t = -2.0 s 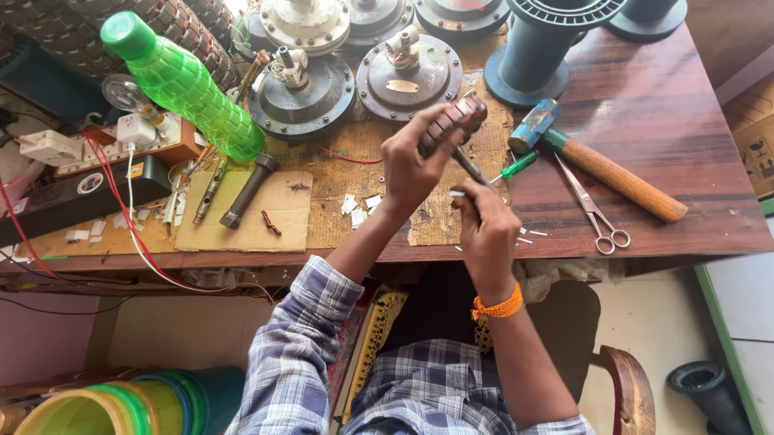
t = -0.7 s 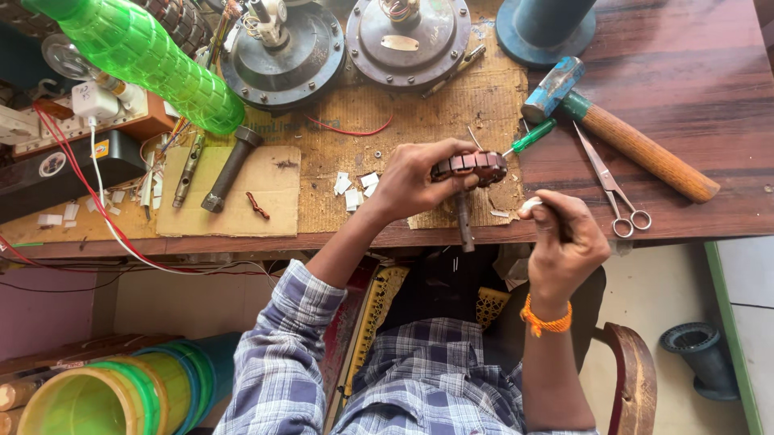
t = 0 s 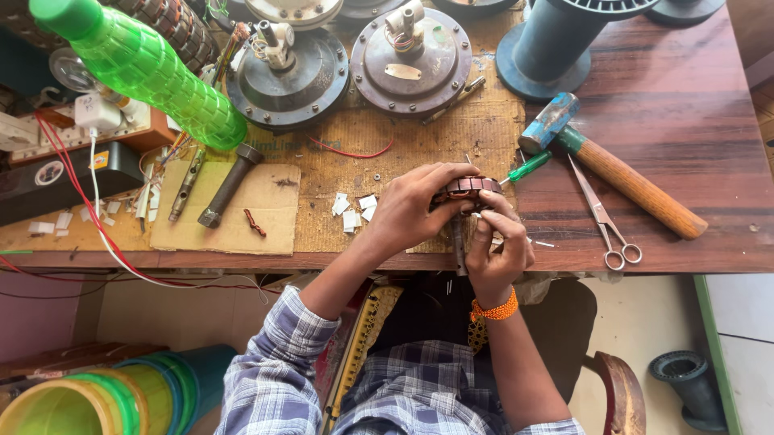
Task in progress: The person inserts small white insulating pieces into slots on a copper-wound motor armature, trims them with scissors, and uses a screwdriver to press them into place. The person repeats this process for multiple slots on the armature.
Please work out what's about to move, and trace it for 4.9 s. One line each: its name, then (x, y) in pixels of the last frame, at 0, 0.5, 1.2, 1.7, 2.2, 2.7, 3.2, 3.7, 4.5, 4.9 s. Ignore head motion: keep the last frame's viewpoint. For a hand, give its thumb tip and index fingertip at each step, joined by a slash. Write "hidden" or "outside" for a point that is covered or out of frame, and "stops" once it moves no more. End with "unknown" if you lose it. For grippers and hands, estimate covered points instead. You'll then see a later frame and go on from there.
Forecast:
copper-wound motor armature: (467, 190) (466, 188) (466, 192) (464, 191) (454, 191) (465, 195) (464, 199) (465, 197) (477, 208) (479, 203)
small white insulating piece: (476, 215) (473, 224) (488, 200) (482, 197) (475, 197) (478, 202) (477, 206) (487, 202) (490, 216) (492, 206)
left hand: (468, 204)/(475, 165) (465, 199)/(486, 169) (472, 207)/(486, 176) (475, 208)/(484, 175) (467, 207)/(479, 160) (467, 207)/(478, 184) (471, 212)/(479, 183) (475, 207)/(480, 186) (482, 223)/(490, 195) (487, 214)/(483, 196)
right hand: (482, 215)/(489, 212) (479, 222)/(483, 220) (494, 199)/(494, 195) (489, 202)/(491, 190) (485, 200)/(483, 185) (490, 207)/(487, 196) (494, 216)/(484, 202) (499, 201)/(498, 193) (497, 220)/(500, 211) (504, 216)/(496, 204)

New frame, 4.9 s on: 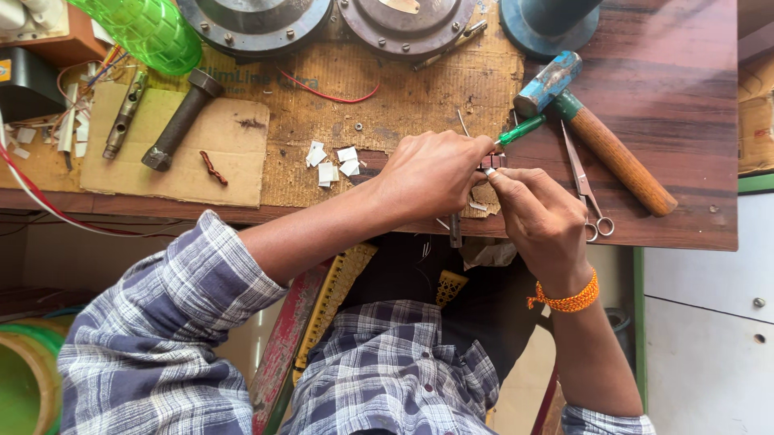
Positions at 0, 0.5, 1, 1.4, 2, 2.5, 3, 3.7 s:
copper-wound motor armature: (472, 166) (475, 161) (460, 172) (437, 184) (440, 189) (444, 189) (442, 186) (448, 139)
small white insulating piece: (489, 172) (477, 177) (465, 182) (444, 198) (444, 205) (450, 212) hidden hidden
left hand: (479, 179)/(477, 159) (473, 172)/(467, 154) (458, 200)/(482, 156) (445, 203)/(433, 162) (448, 211)/(437, 170) (456, 214)/(440, 180) (452, 213)/(436, 184) (449, 161)/(442, 124)
right hand: (498, 183)/(494, 169) (492, 175)/(487, 164) (466, 185)/(492, 153) (445, 201)/(454, 164) (443, 210)/(462, 174) (450, 210)/(466, 180) (450, 204)/(461, 185) (598, 237)/(606, 226)

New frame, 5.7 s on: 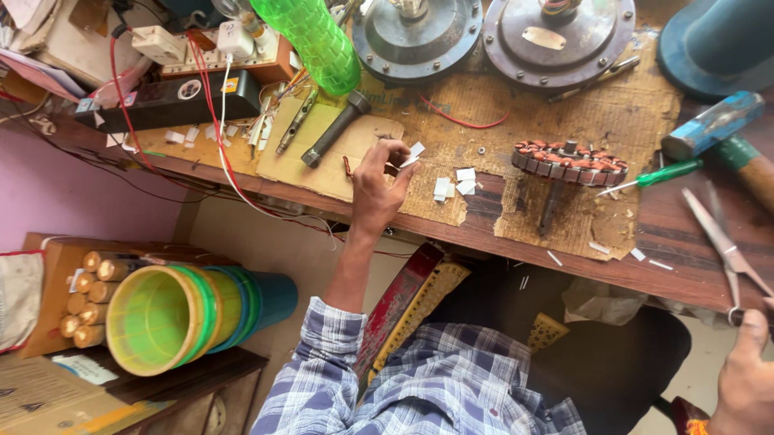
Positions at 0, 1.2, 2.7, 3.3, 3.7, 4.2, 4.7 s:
steel scissors: (730, 256) (694, 346) (660, 343) (593, 332) (564, 321) (555, 316) (557, 336)
small white insulating piece: hidden (580, 318) (566, 316) (577, 274) (573, 268) (565, 269) (560, 282)
left hand: (417, 165)/(407, 154) (576, 321)/(580, 311) (568, 326)/(575, 313) (577, 266)/(584, 265) (575, 258)/(572, 260) (566, 258)/(565, 260) (559, 271)/(560, 271)
right hand: (747, 329)/(758, 321) (595, 333)/(605, 303) (564, 329)/(580, 322) (557, 379)/(543, 328) (537, 376)/(518, 328) (530, 379)/(517, 336) (535, 400)/(521, 354)

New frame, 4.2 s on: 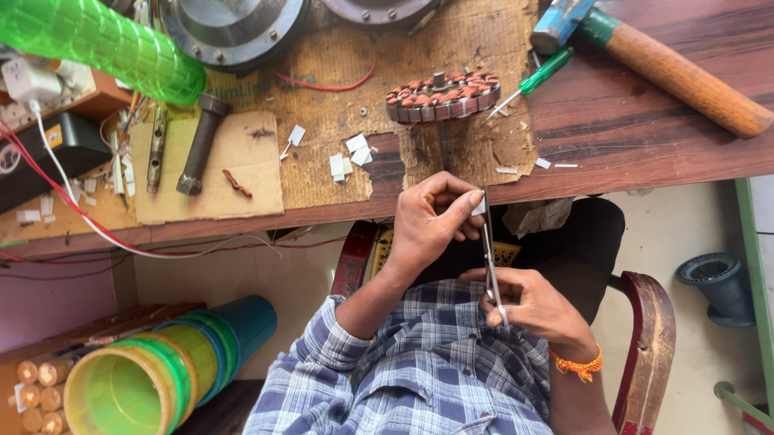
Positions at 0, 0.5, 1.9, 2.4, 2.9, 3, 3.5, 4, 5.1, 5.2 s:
steel scissors: (489, 251) (497, 270) (488, 268) (620, 236) (591, 238) (596, 239) (575, 254) (571, 250) (487, 256) (486, 257)
small white insulating piece: (479, 205) (477, 221) (465, 215) (482, 247) (493, 265) (495, 268) (501, 273) (506, 277) (470, 210) (469, 208)
left hand: (475, 195)/(476, 196) (472, 211)/(475, 210) (459, 206)/(465, 203) (473, 234)/(482, 234) (494, 269)/(514, 238) (496, 275)/(514, 233) (506, 281)/(508, 262) (496, 275)/(501, 267) (467, 202)/(468, 198) (465, 201)/(468, 198)
right hand: (484, 321)/(466, 280) (494, 338)/(474, 296) (488, 328)/(480, 323) (580, 301)/(551, 287) (511, 264)/(518, 234) (511, 263)/(517, 239) (514, 278)/(518, 255) (500, 264)/(511, 249) (485, 326)/(467, 285) (486, 325)/(467, 286)

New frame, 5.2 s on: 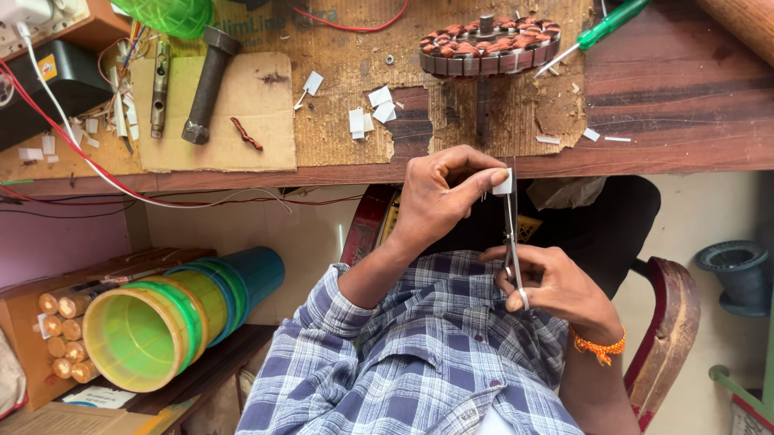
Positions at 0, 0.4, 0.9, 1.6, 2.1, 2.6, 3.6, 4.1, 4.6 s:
steel scissors: (510, 233) (517, 234) (519, 234) (513, 233) (648, 225) (570, 212) (510, 241) (512, 239) (523, 241)
small white insulating piece: (502, 181) (501, 184) (501, 181) (492, 181) (541, 218) (522, 193) (502, 185) (504, 181) (491, 165)
left hand: (499, 172)/(501, 169) (496, 174)/(499, 167) (495, 171)/(499, 166) (486, 166)/(490, 163) (529, 215)/(528, 207) (510, 193)/(516, 181) (490, 182)/(496, 178) (492, 179)/(498, 175) (480, 166)/(492, 156)
right hand: (504, 305)/(486, 261) (507, 306)/(491, 266) (504, 306)/(490, 262) (510, 294)/(500, 277) (545, 220)/(567, 198) (525, 263)/(524, 225) (504, 305)/(491, 273) (509, 302)/(492, 274) (516, 290)/(509, 269)

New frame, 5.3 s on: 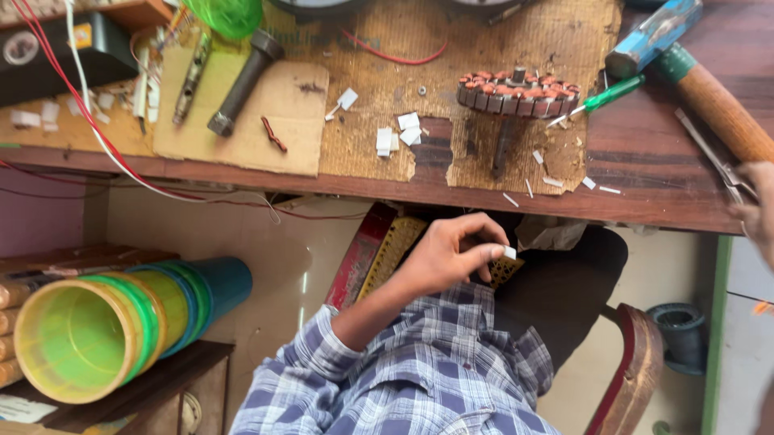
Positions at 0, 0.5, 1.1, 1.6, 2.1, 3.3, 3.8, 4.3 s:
small white insulating piece: (509, 253) (514, 239) (511, 235) (509, 231) (531, 219) hidden hidden hidden
left hand: (497, 250)/(500, 245) (510, 242)/(510, 239) (522, 238)/(525, 236) (504, 231)/(499, 232) (520, 230)/(521, 217) (513, 244)/(516, 238) (503, 250)/(504, 247) (488, 241)/(488, 239)
right hand: (683, 203)/(689, 172) (519, 246)/(524, 234) (535, 244)/(543, 237) (516, 232)/(520, 218) (531, 220)/(527, 216) (516, 248)/(528, 242) (507, 253)/(519, 247) (495, 245)/(507, 238)

